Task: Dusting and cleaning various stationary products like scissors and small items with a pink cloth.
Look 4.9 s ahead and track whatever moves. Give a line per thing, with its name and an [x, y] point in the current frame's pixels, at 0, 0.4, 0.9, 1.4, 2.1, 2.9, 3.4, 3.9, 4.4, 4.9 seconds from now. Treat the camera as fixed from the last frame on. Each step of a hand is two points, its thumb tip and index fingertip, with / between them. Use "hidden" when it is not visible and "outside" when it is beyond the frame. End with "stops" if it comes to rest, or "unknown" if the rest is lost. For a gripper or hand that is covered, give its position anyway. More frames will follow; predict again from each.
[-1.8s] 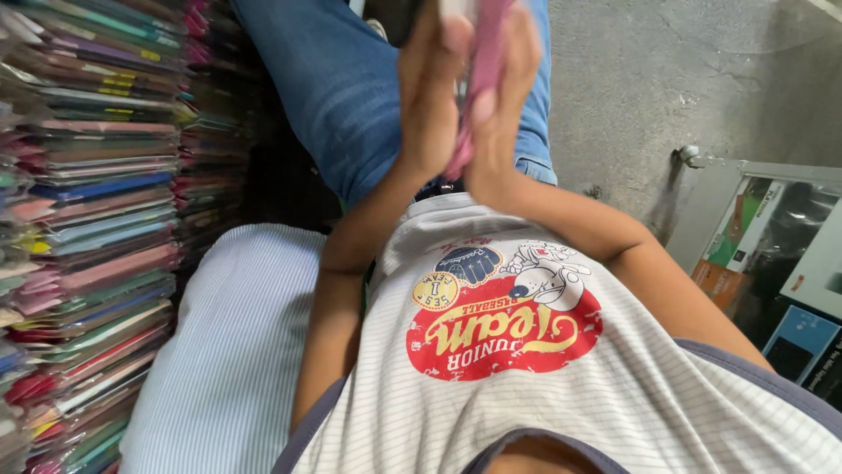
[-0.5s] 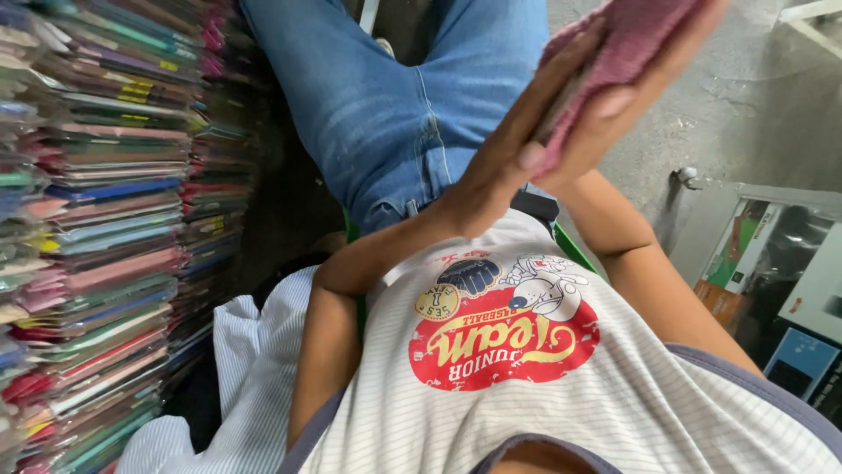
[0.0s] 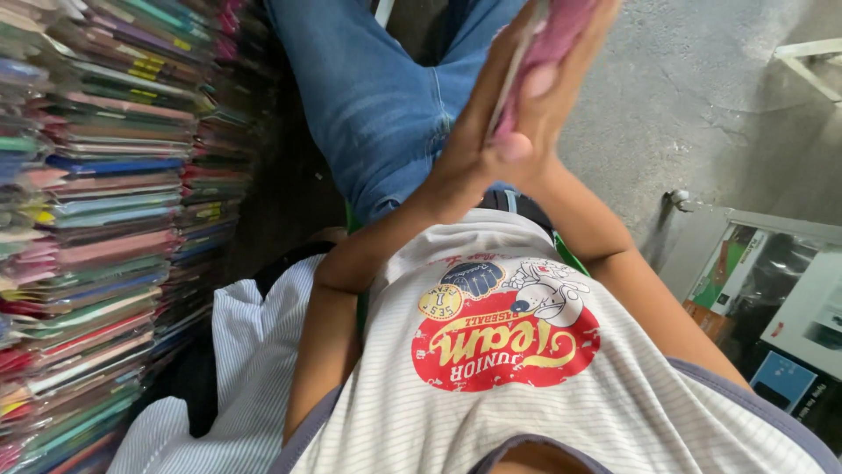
pink cloth: [546, 46] [497, 80] [529, 93] [476, 80] [465, 122] [473, 56] [479, 53] [506, 48] [503, 89] [514, 80]
pack of green-and-black scissors on a pink-white card: [516, 72] [487, 72] [470, 68] [462, 54] [480, 34] [455, 63] [453, 63] [483, 11] outside [509, 21]
left hand: [507, 140]/[514, 32] [503, 117]/[485, 17] [466, 71]/[456, 33] [440, 75]/[463, 25] [451, 39]/[490, 36] [435, 67]/outside [435, 104]/outside [478, 63]/outside [483, 36]/outside [484, 55]/outside
right hand: [541, 98]/[603, 9] [502, 53]/outside [545, 20]/outside [488, 48]/outside [467, 119]/[484, 77] [462, 75]/[479, 22] [465, 70]/outside [506, 90]/[530, 16] [479, 127]/[508, 61] [482, 127]/[513, 53]

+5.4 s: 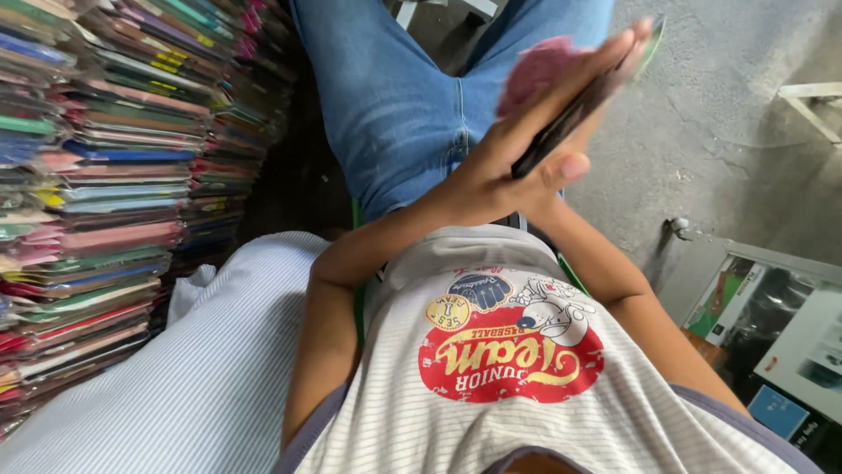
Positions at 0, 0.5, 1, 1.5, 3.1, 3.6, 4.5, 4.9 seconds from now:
pink cloth: [537, 74] [574, 82] [502, 107] [516, 144] [530, 93] [533, 133] [491, 118] [532, 103]
pack of green-and-black scissors on a pink-white card: [585, 103] [485, 82] [465, 84] [463, 67] [493, 91] [512, 78] [473, 92] [490, 131]
left hand: [584, 178]/[590, 86] [458, 75]/[491, 42] [429, 67]/[493, 44] [445, 85]/[473, 45] [499, 86]/[502, 35] [500, 47]/outside [475, 94]/[496, 53] [472, 67]/[493, 46]
right hand: [573, 108]/[623, 57] [576, 51]/[642, 1] [491, 89]/[506, 39] [477, 113]/[476, 95] [564, 32]/[557, 23] [564, 88]/[538, 59] [515, 91]/[516, 35] [505, 89]/[514, 50]

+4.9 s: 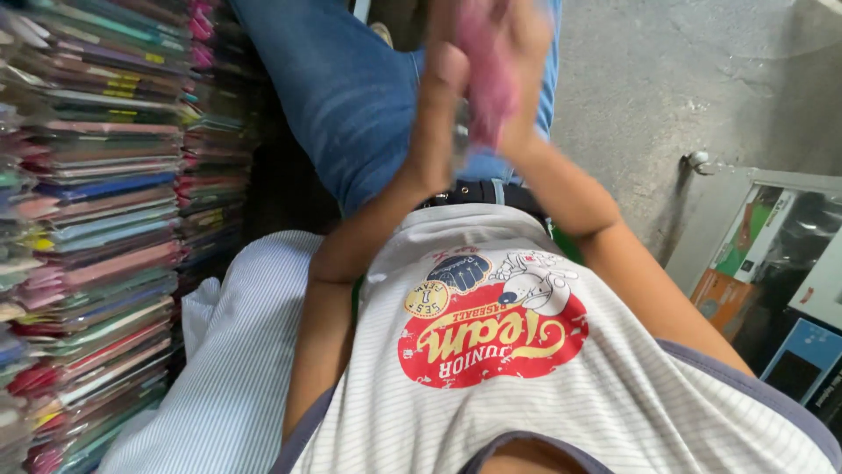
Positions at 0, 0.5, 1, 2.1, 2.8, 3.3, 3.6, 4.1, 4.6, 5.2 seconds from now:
pink cloth: [487, 72] [470, 112] [548, 134] outside outside outside outside [491, 70] [492, 46] outside
pack of green-and-black scissors on a pink-white card: [460, 105] [447, 43] [539, 68] outside outside hidden hidden hidden hidden hidden
pack of black scissors on a white card: hidden hidden hidden hidden hidden outside outside [443, 36] outside outside
left hand: [427, 41]/[450, 13] [460, 82]/outside [572, 144]/[570, 14] outside outside outside outside [365, 3]/outside outside outside
right hand: [453, 62]/[459, 16] [460, 98]/[462, 62] [477, 100]/[479, 59] outside outside outside outside [468, 39]/[457, 30] [474, 39]/[488, 28] outside

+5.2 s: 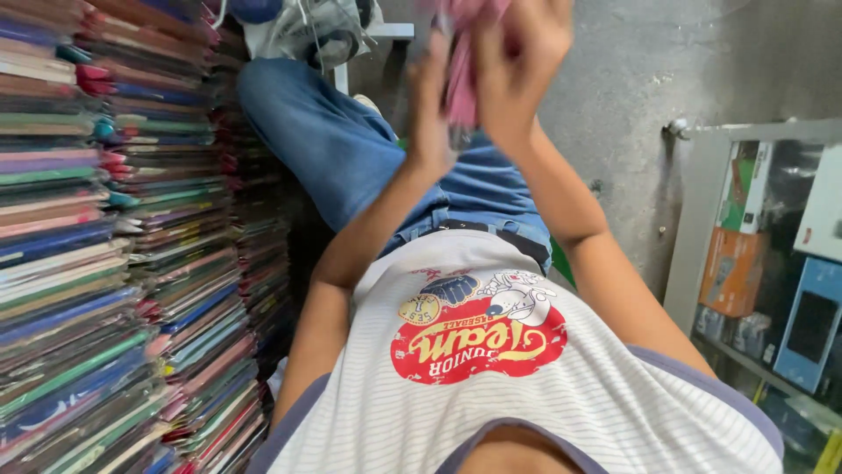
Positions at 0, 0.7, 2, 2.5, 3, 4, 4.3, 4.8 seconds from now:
pink cloth: [466, 59] [393, 176] [381, 178] [387, 204] [366, 193] [392, 199] [370, 227] [390, 205]
pack of black scissors on a white card: [447, 66] [362, 73] [369, 149] [384, 137] [362, 186] [366, 134] [349, 135] [375, 126]
left hand: [418, 53]/[459, 30] [340, 91]/[378, 82] [342, 135]/[382, 108] [381, 132]/[411, 149] [309, 137]/[340, 132] [341, 151]/[378, 146] [313, 132]/[343, 112] [328, 136]/[370, 119]
right hand: [461, 30]/[464, 0] [396, 170]/[386, 142] [382, 170]/[380, 139] [399, 199]/[395, 174] [366, 190]/[359, 166] [376, 202]/[361, 170] [380, 225]/[356, 193] [389, 214]/[373, 191]

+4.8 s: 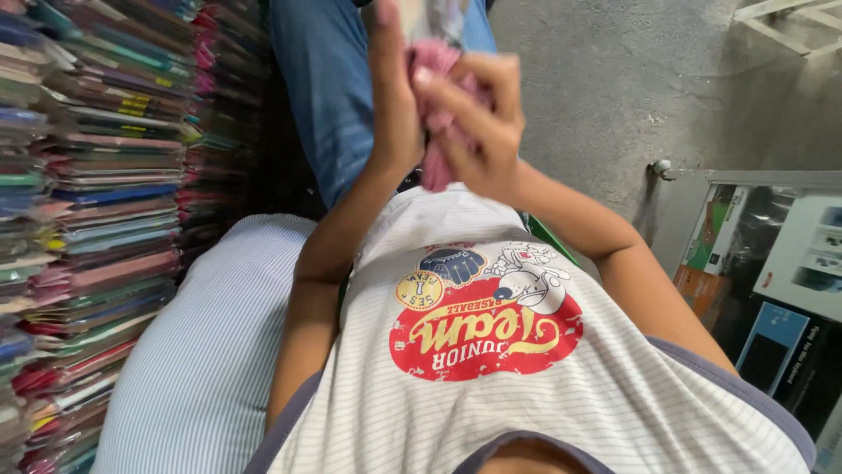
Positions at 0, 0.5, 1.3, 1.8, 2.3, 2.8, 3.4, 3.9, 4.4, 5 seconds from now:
pink cloth: [439, 105] [517, 56] [482, 141] [497, 132] [501, 79] [506, 70] [451, 90] [470, 67] [443, 32] [464, 84]
pack of black scissors on a white card: [432, 24] [473, 49] [439, 65] [493, 48] [494, 53] [494, 38] [444, 18] [455, 46] [432, 80] [417, 26]
left hand: [379, 19]/[426, 17] [462, 55]/[497, 39] [425, 25]/[410, 18] [483, 34]/outside [478, 47]/[507, 20] [480, 57]/[491, 6] [430, 52]/[453, 7] [424, 51]/[463, 27] [427, 27]/outside outside
right hand: [433, 120]/[429, 79] [495, 49]/[493, 20] [492, 98]/[466, 79] [513, 84]/[501, 43] [495, 74]/[516, 15] [505, 43]/outside [472, 87]/[461, 47] [454, 73]/[444, 37] outside [471, 51]/[473, 4]

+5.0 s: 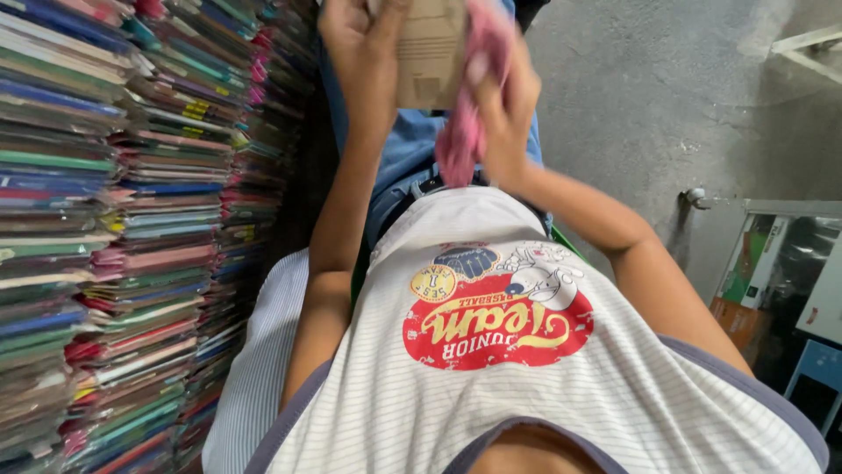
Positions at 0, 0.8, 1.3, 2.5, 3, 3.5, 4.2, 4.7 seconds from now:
pink cloth: [471, 99] [510, 77] [488, 100] [474, 22] outside outside outside outside
pack of black scissors on a white card: [429, 46] [502, 51] [484, 43] outside outside outside outside hidden
left hand: outside [505, 72]/[512, 10] [510, 93]/outside outside outside outside outside outside
right hand: [478, 68]/[481, 27] [522, 81]/[553, 25] [490, 121]/[507, 52] outside outside outside outside outside

